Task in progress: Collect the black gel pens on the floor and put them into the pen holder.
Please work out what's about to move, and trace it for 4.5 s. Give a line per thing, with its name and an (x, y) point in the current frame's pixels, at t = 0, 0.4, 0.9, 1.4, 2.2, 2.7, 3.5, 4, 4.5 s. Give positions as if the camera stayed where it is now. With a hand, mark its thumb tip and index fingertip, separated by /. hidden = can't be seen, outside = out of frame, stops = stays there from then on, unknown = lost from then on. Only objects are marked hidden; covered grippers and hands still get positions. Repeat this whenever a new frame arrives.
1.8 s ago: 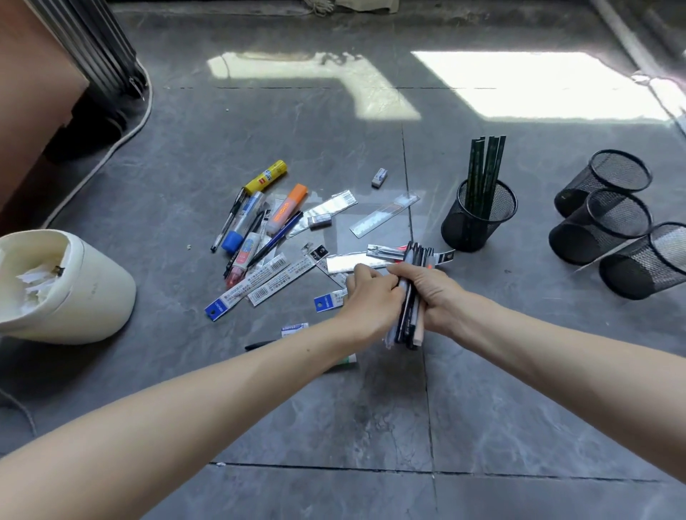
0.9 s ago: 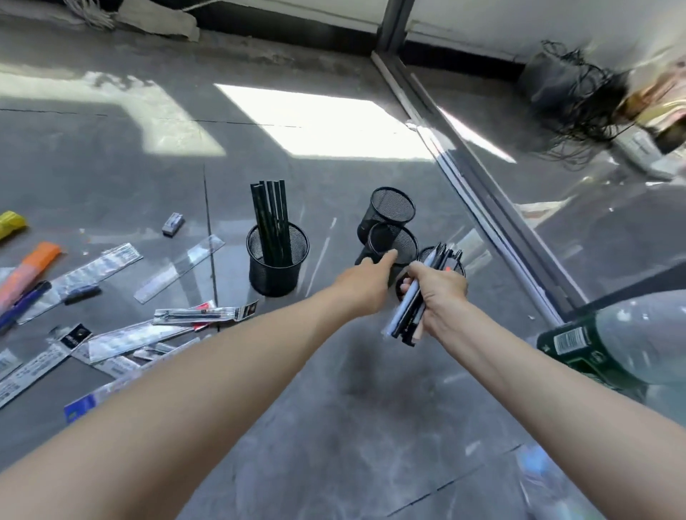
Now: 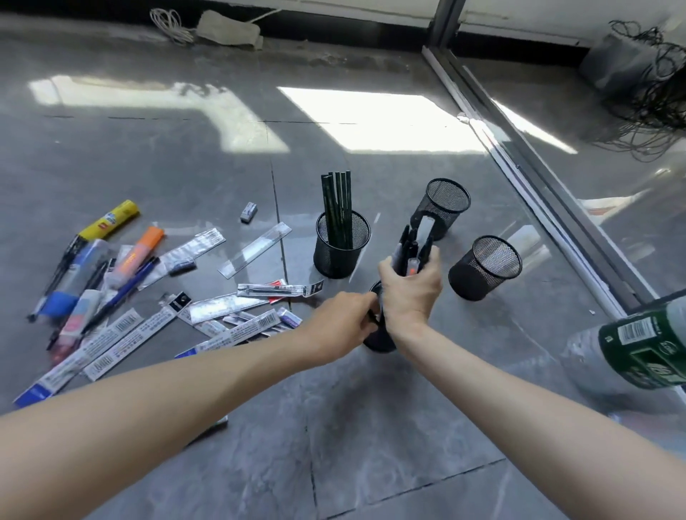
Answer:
bunch of black gel pens: (407, 263) (402, 284) (396, 290) stops
black mesh pen holder: (383, 322) (383, 324) (384, 326) (390, 309) stops
dark blue pen: (121, 294) (121, 294) (121, 294) (121, 294) (145, 271) (147, 300) (150, 356) (214, 340) (209, 367)
blue pen with black cap: (116, 422) (116, 422) (116, 422) (116, 422) (116, 422) (116, 422) (109, 404) (204, 358) (185, 389)
pink and pale blue pens: hidden hidden hidden (173, 419) (173, 419) (173, 419) (173, 419) (184, 416) (176, 385)
left hand: (370, 322)/(372, 315) (373, 328)/(372, 318) (373, 329)/(373, 317) (264, 348)/(283, 324) (105, 295)/(118, 274) (136, 333)/(159, 325) (94, 404)/(88, 407) (139, 439)/(149, 413) (117, 377)/(120, 380)
right hand: (391, 253)/(408, 252) (381, 269)/(401, 269) (374, 277)/(410, 266) (331, 267)/(333, 237) (232, 317)/(221, 300) (170, 340)/(163, 346) (133, 407)/(152, 383) (166, 356)/(196, 374) (140, 351)/(164, 395)

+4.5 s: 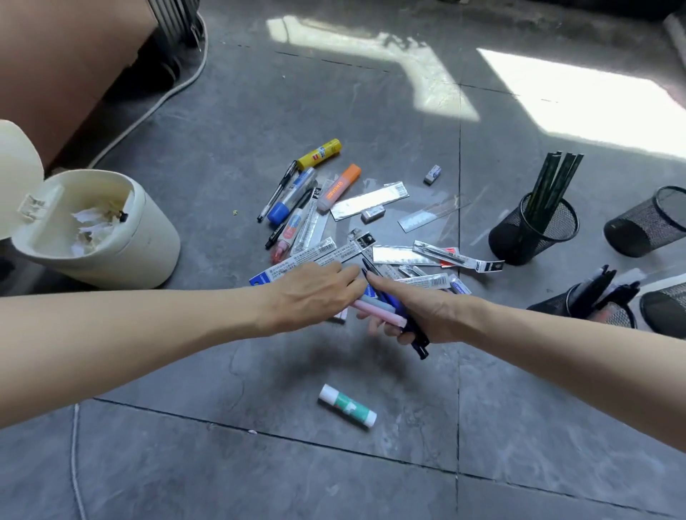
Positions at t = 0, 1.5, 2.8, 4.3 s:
black mesh pen holder: (579, 309) (579, 309) (579, 309) (583, 332)
dark blue pen: (394, 306) (388, 271) (409, 270) outside
blue pen with black cap: (397, 316) (391, 290) (411, 289) outside
pink and pale blue pens: (378, 310) (386, 300) (404, 298) outside
clear black gel pen: (278, 191) (278, 191) (274, 178) outside
black gel pen: (289, 219) (289, 219) (278, 184) outside
left hand: (336, 287)/(339, 290) (275, 222)/(264, 219) (278, 199)/(267, 202) (607, 298)/(629, 274)
right hand: (363, 273)/(365, 314) (360, 287)/(362, 290) (374, 272)/(380, 288) (662, 251)/(665, 263)

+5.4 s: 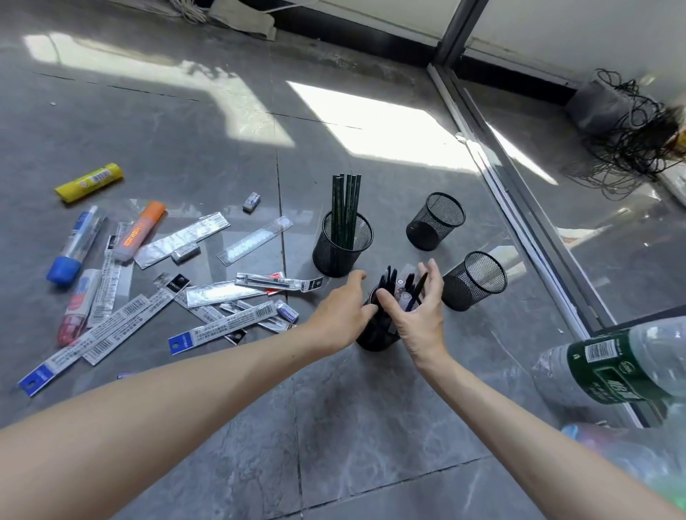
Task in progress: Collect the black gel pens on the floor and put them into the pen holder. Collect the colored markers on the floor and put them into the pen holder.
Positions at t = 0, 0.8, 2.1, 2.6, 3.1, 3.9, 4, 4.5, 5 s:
bunch of black gel pens: (392, 295) (392, 295) (392, 289) (385, 269) (367, 265) stops
black mesh pen holder: (383, 324) (399, 327) (392, 310) (381, 293) (360, 285) stops
black mesh pen holder: (474, 281) (474, 281) (474, 281) (477, 275) (431, 303) (349, 361) (345, 357) (351, 352) (346, 322)
left hand: (375, 305)/(363, 273) (379, 304)/(408, 262) (382, 316)/(371, 311) (388, 299)/(370, 280) (338, 302)/(330, 262) (266, 320)/(276, 316) (275, 321)/(289, 318) (357, 380)/(342, 368) (355, 342)/(337, 346)
right hand: (373, 294)/(421, 261) (420, 310)/(435, 294) (428, 318)/(426, 288) (452, 297)/(468, 267) (427, 321)/(433, 326) (379, 336)/(382, 367) (369, 334)/(373, 353) (422, 279)/(422, 265) (423, 254)/(434, 238)

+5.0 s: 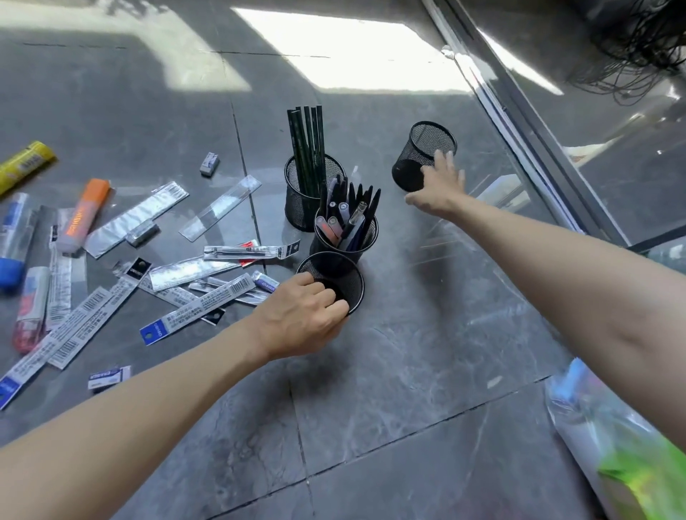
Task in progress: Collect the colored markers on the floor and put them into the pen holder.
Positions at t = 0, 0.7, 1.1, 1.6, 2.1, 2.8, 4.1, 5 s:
black mesh pen holder: (330, 285) (323, 291) (320, 296) stops
black mesh pen holder: (423, 155) (398, 325) (392, 331) stops
green and white glue stick: hidden hidden outside outside (265, 388) (232, 323) (233, 298) (237, 327)
white eraser in blue sleeve: (109, 377) (109, 377) (109, 377) (109, 377) (164, 345) (231, 305) hidden hidden
orange-capped glue tube: (83, 215) (83, 215) (83, 215) (83, 215) (83, 215) (83, 215) (245, 276) (249, 315)
blue-capped glue tube: (13, 242) (13, 242) (13, 242) (13, 242) (13, 242) (13, 242) (13, 242) (5, 217)
pink glue tube: (31, 309) (31, 309) (31, 309) (31, 309) (31, 309) (31, 309) (31, 309) (16, 222)
left hand: (341, 306)/(322, 314) (319, 330)/(324, 301) outside/(183, 512) outside (172, 370)/(165, 335) (201, 275)/(199, 263) (128, 278)/(124, 281) (24, 236)/outside
right hand: (412, 197)/(422, 176) (378, 331)/(375, 325) (283, 379)/(294, 371) (223, 424)/(228, 432) (225, 389)/(235, 373) (211, 278)/(192, 295) (198, 293)/(206, 291) (201, 334)/(216, 324)

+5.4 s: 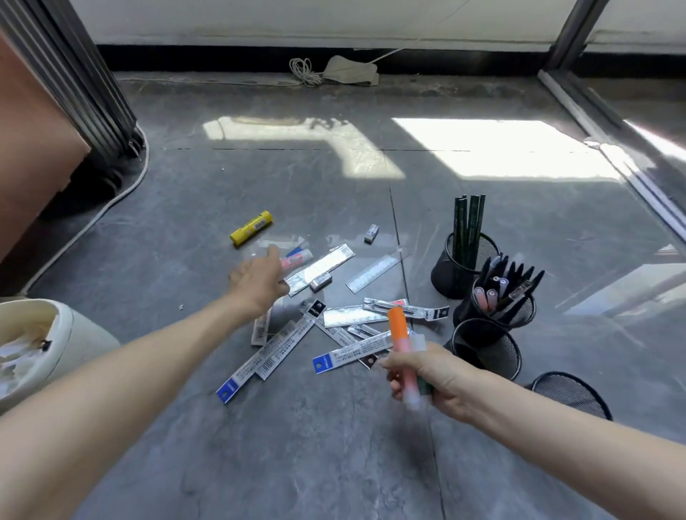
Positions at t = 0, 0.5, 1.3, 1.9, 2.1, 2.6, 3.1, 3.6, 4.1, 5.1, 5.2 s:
green and white glue stick: (422, 367) (555, 349) (559, 360) (542, 332) (556, 321) (537, 329) (494, 336) (481, 374) stops
white eraser in blue sleeve: hidden hidden hidden hidden hidden hidden (519, 324) hidden hidden (380, 297) (380, 285)
orange-capped glue tube: (404, 356) (538, 344) (541, 348) (516, 335) (519, 333) (502, 352) stops
blue-capped glue tube: (287, 256) (471, 317) (471, 329) (471, 337) stops
pink glue tube: (292, 263) (475, 325) (469, 354) (470, 360) stops
small purple-sleeved eraser: (414, 340) (414, 340) (414, 340) (414, 340) (414, 340) (414, 340) (414, 340) (414, 340) (414, 340) (381, 297) (379, 285)
left hand: (280, 281)/(271, 261) (439, 305)/(449, 296) (474, 319)/(495, 308) (501, 301)/(494, 290) (502, 297)/(497, 287) (501, 324)/(498, 313) (505, 323)/(505, 311) (462, 301)/(458, 286) (343, 312)/(351, 304) (320, 282)/(320, 280) (317, 283)/(317, 277)
right hand: (378, 368)/(386, 362) (504, 321)/(521, 342) (521, 342)/(520, 338) (507, 327)/(504, 326) (528, 317)/(524, 328) (515, 340)/(517, 311) (503, 351)/(511, 324) (508, 352)/(490, 353) (435, 320)/(420, 306) (383, 292)/(369, 295) (375, 282)/(363, 282)

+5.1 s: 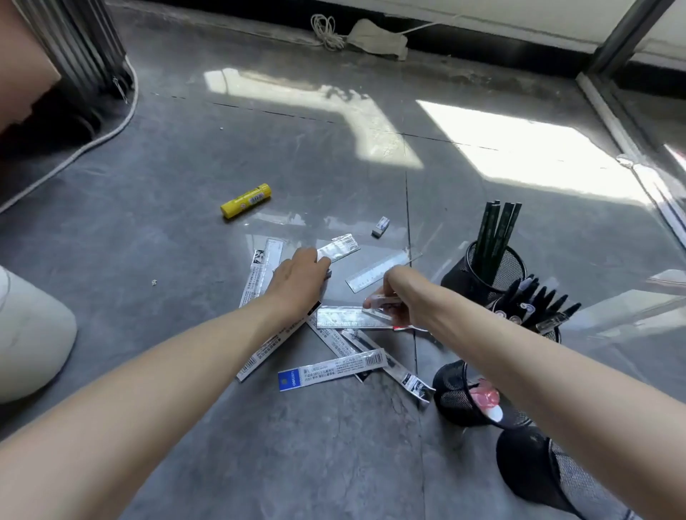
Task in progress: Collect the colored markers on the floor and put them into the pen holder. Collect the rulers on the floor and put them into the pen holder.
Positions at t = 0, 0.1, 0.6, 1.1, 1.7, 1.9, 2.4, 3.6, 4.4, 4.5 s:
white eraser in blue sleeve: (384, 302) (385, 288) (349, 280) hidden hidden hidden hidden hidden (560, 384) (543, 379)
yellow glue stick: (245, 201) (245, 201) (245, 201) (254, 195) (283, 226) (289, 234) (459, 304) (527, 358) (511, 379) (511, 379)
small purple-sleeved eraser: (386, 303) (385, 289) (350, 282) hidden hidden hidden hidden hidden (560, 391) (536, 389)
small grey eraser: (326, 274) (328, 274) (342, 269) hidden hidden hidden hidden hidden (579, 389) (562, 384)
small grey eraser: (381, 226) (381, 226) (381, 226) (381, 226) (377, 226) (373, 224) (501, 217) hidden (571, 373) (557, 371)
left hand: (317, 275)/(318, 272) (315, 276)/(315, 269) (343, 250)/(340, 245) (245, 211)/(245, 187) (275, 235)/(273, 214) (284, 238)/(279, 228) (456, 283)/(455, 273) (549, 359)/(549, 342) (497, 332)/(506, 312) (497, 330)/(504, 309)
right hand: (389, 298)/(373, 299) (381, 285)/(367, 283) (332, 248)/(331, 263) (389, 262)/(398, 256) (372, 236)/(379, 238) (365, 241)/(373, 242) (485, 240)/(489, 244) (540, 390)/(539, 370) (529, 374)/(550, 391) (520, 378)/(539, 373)

